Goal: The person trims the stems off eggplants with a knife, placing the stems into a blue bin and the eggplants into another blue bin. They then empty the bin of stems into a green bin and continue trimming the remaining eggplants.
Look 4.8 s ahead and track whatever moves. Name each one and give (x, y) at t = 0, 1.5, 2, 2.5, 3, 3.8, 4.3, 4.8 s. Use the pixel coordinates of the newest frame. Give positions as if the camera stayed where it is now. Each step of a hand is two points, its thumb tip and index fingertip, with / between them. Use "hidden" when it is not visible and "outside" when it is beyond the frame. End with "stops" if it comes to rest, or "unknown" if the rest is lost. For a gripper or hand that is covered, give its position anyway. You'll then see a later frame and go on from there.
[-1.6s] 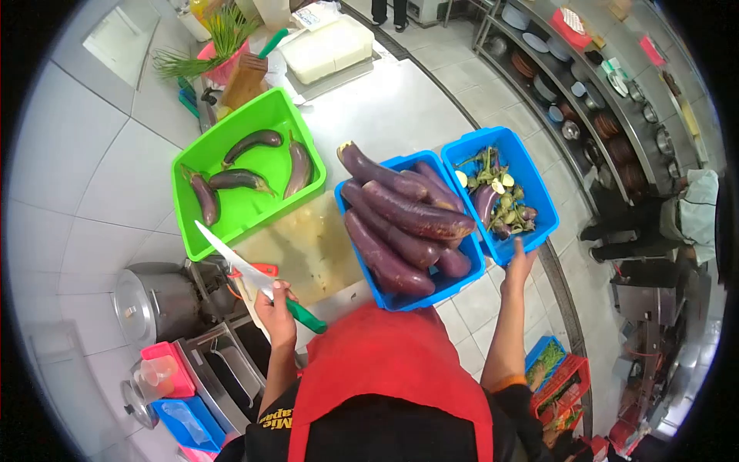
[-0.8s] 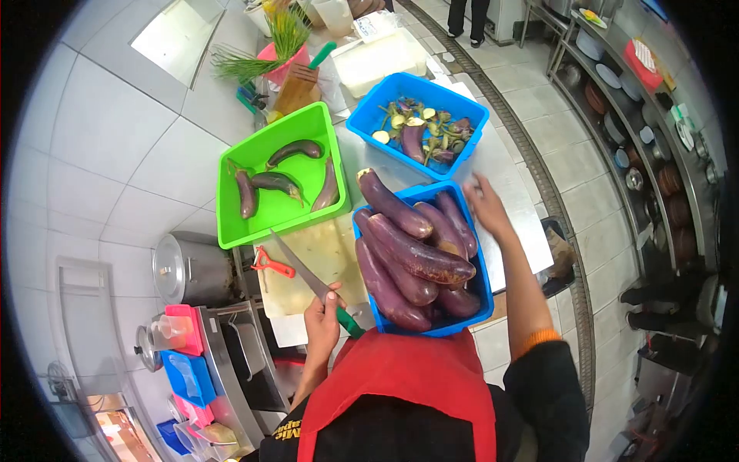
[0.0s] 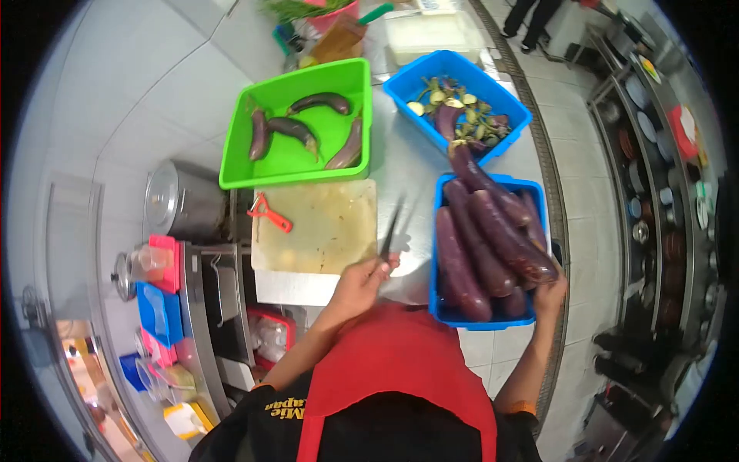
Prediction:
blue bin of eggplants: (491, 252) (506, 238) stops
green-handled knife: (389, 240) (432, 235) (433, 222) (427, 225) (423, 223) (419, 213) (415, 259) (395, 253)
pale yellow cutting board: (315, 226) (352, 235) (363, 232) stops
dark purple eggplant: (292, 129) (292, 129) (292, 129) (292, 129) (299, 134) (261, 207) (367, 254) (348, 253)
left hand: (384, 263)/(393, 259) (314, 267)/(280, 248) (340, 284)/(339, 281) (313, 130)/(311, 126) (294, 151)/(298, 123) (224, 187)/(264, 165) (380, 260)/(364, 244) (371, 257)/(358, 241)
right hand: (542, 267)/(544, 250) (428, 255)/(438, 243) (431, 251)/(444, 238) (429, 250)/(442, 240) (424, 247)/(436, 238) (422, 242)/(431, 231) (425, 290)/(434, 289) (409, 288)/(423, 289)

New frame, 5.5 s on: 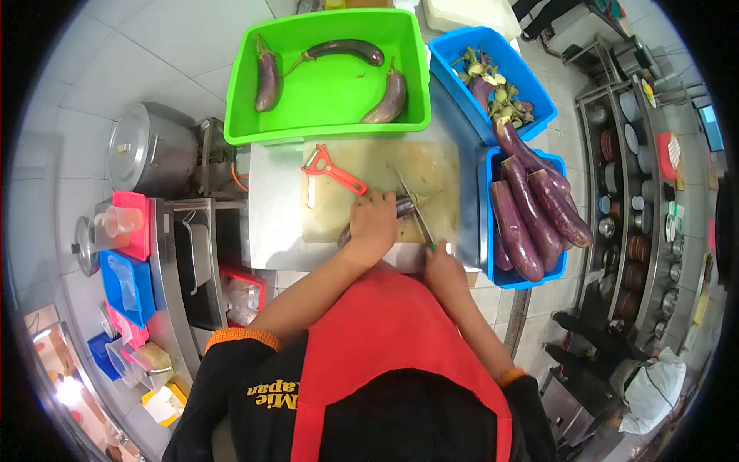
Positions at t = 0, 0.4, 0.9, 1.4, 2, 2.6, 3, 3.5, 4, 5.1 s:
green-handled knife: (418, 217) (440, 237) (463, 222) (484, 207) (463, 207) (481, 217) (464, 215) (453, 187) (455, 186) (442, 194)
dark purple eggplant: (379, 215) (389, 240) (486, 250) (527, 212) (527, 204) (527, 204) (527, 204) (475, 200) (470, 217) (470, 217)
left hand: (394, 220)/(384, 201) (394, 221)/(387, 197) (418, 179)/(424, 182) (419, 209)/(424, 189) (476, 89)/(464, 64) (498, 86)/(492, 87) (407, 213)/(404, 197) (401, 188)/(409, 161) (403, 232)/(414, 206) (341, 192)/(340, 173)
right hand: (428, 248)/(439, 248) (436, 262)/(442, 264) (429, 264)/(446, 262) (455, 241)/(476, 242) (453, 236)/(469, 236) (464, 246)/(474, 246) (454, 247)/(464, 247) (451, 222)/(463, 220) (450, 231)/(469, 199) (396, 207)/(386, 188)

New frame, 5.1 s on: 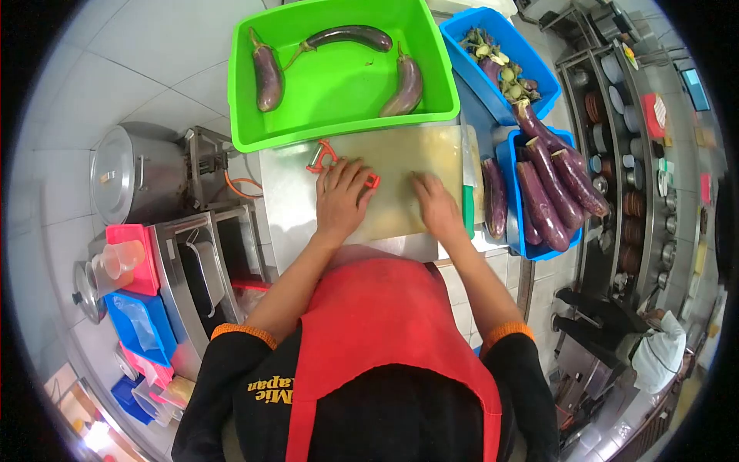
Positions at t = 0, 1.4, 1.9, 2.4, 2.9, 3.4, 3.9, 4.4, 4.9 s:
green-handled knife: (468, 179) (468, 179) (468, 179) (472, 171) (463, 181) (464, 180) (463, 183) (455, 204) (449, 207)
short purple eggplant: (267, 77) (267, 77) (267, 77) (266, 61) (308, 54) (425, 92) (452, 108) (413, 205) (420, 194)
left hand: (371, 189)/(368, 168) (374, 187)/(370, 167) (392, 173)/(399, 149) (284, 82)/(263, 70) (292, 67)/(302, 65) (423, 82)/(414, 68) (453, 122)/(431, 83) (404, 215)/(391, 196) (425, 204)/(420, 177)
right hand: (428, 196)/(415, 178) (427, 210)/(417, 203) (516, 103)/(515, 97) (473, 217)/(475, 190) (469, 225)/(480, 199) (468, 221)/(481, 194) (472, 225)/(481, 204) (473, 243)/(480, 240) (464, 242)/(473, 240)

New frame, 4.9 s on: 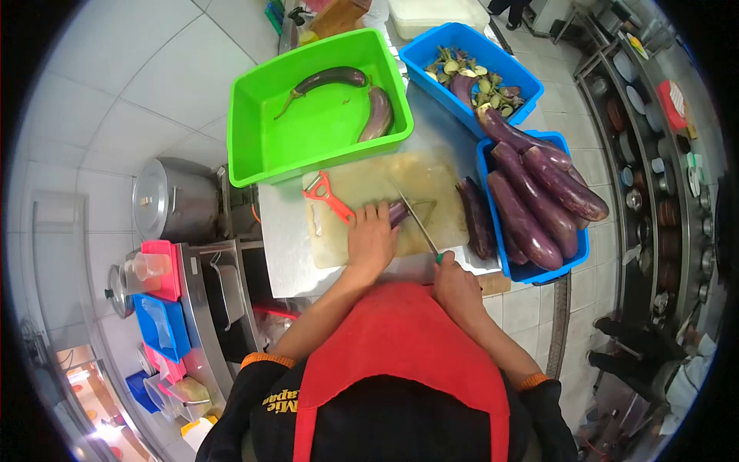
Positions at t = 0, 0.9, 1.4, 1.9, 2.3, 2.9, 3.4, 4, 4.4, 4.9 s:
green-handled knife: (423, 230) (421, 233) (416, 221) (396, 227) stops
short purple eggplant: (388, 217) (378, 215) (361, 241) (338, 256) (321, 263) (324, 242) (374, 130) (335, 104) (345, 114) (345, 114)
pale purple eggplant: (378, 114) (378, 114) (378, 114) (378, 114) (378, 114) (378, 114) (378, 114) (378, 114) (379, 109) (388, 87)
cut eggplant stem: hidden (402, 202) (402, 202) (391, 193) (398, 168) (406, 129) (413, 92) (424, 98) (431, 101) hidden
left hand: (394, 226)/(384, 200) (387, 223)/(375, 199) (366, 229)/(362, 204) (319, 230)/(339, 218) (299, 239)/(320, 226) (295, 211)/(328, 195) (310, 105)/(311, 100) (341, 120)/(339, 110) (388, 134)/(367, 123) (377, 129)/(363, 82)
right hand: (436, 264)/(448, 262) (437, 265)/(447, 261) (434, 256)/(442, 245) (409, 210)/(402, 196) (405, 186)/(400, 175) (413, 105)/(429, 68) (364, 167)/(390, 130) (417, 107)/(410, 93) (427, 119)/(428, 107) (393, 107)/(403, 82)

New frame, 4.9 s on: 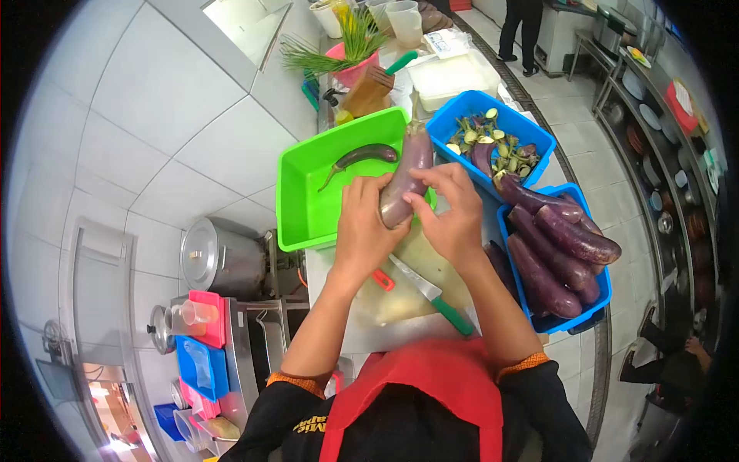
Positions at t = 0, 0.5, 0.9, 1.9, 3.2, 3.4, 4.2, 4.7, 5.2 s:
green-handled knife: (430, 292) (430, 292) (430, 292) (461, 241) (511, 208) (476, 233) (446, 275) (430, 286) (434, 277)
pale purple eggplant: (408, 177) (416, 204) (405, 233) (422, 183) (404, 222) (398, 251) (426, 280) (422, 274) (418, 272)
left hand: (403, 211)/(388, 173) (409, 241)/(396, 200) (408, 267)/(388, 227) (419, 222)/(385, 194) (355, 227)/(362, 221) (360, 256)/(391, 268) (396, 276)/(416, 295) (417, 292)/(393, 280) (405, 286)/(394, 284)
right hand: (413, 194)/(418, 173) (437, 208)/(439, 207) (465, 209)/(467, 191) (498, 291)/(498, 262) (507, 263)/(524, 235) (484, 286)/(494, 260) (460, 305)/(468, 301) (453, 315)/(465, 313) (456, 306)/(465, 304)

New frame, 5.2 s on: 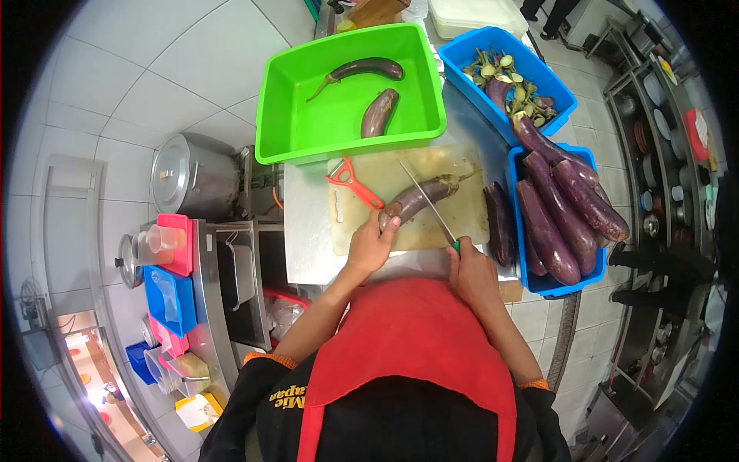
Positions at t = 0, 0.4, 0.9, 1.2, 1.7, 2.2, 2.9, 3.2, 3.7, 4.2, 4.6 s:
green-handled knife: (433, 209) (435, 205) (447, 210) (454, 214) (450, 207) (457, 234) (424, 230) stops
pale purple eggplant: (412, 201) (410, 201) (423, 205) (425, 205) (429, 205) (422, 201) (385, 212) (391, 200) (420, 170) (389, 128) (412, 76)
cut eggplant stem: hidden hidden hidden hidden (458, 195) (458, 195) (491, 114) (506, 70) hidden hidden hidden
left hand: (397, 215)/(383, 211) (394, 212)/(381, 209) (431, 220)/(422, 189) (430, 212)/(421, 184) (430, 216)/(422, 188) (427, 209)/(416, 183) (400, 203)/(392, 169) (408, 186)/(396, 158) (432, 155)/(420, 120) (402, 115)/(384, 99) (385, 61)/(382, 46)
right hand: (452, 246)/(461, 246) (452, 245)/(461, 243) (460, 248)/(471, 249) (462, 256)/(475, 259) (459, 246)/(471, 247) (468, 273)/(480, 273) (451, 203)/(450, 189) (494, 88)/(499, 70) (441, 95)/(436, 111) (451, 87)/(480, 47) (444, 213)/(448, 192)

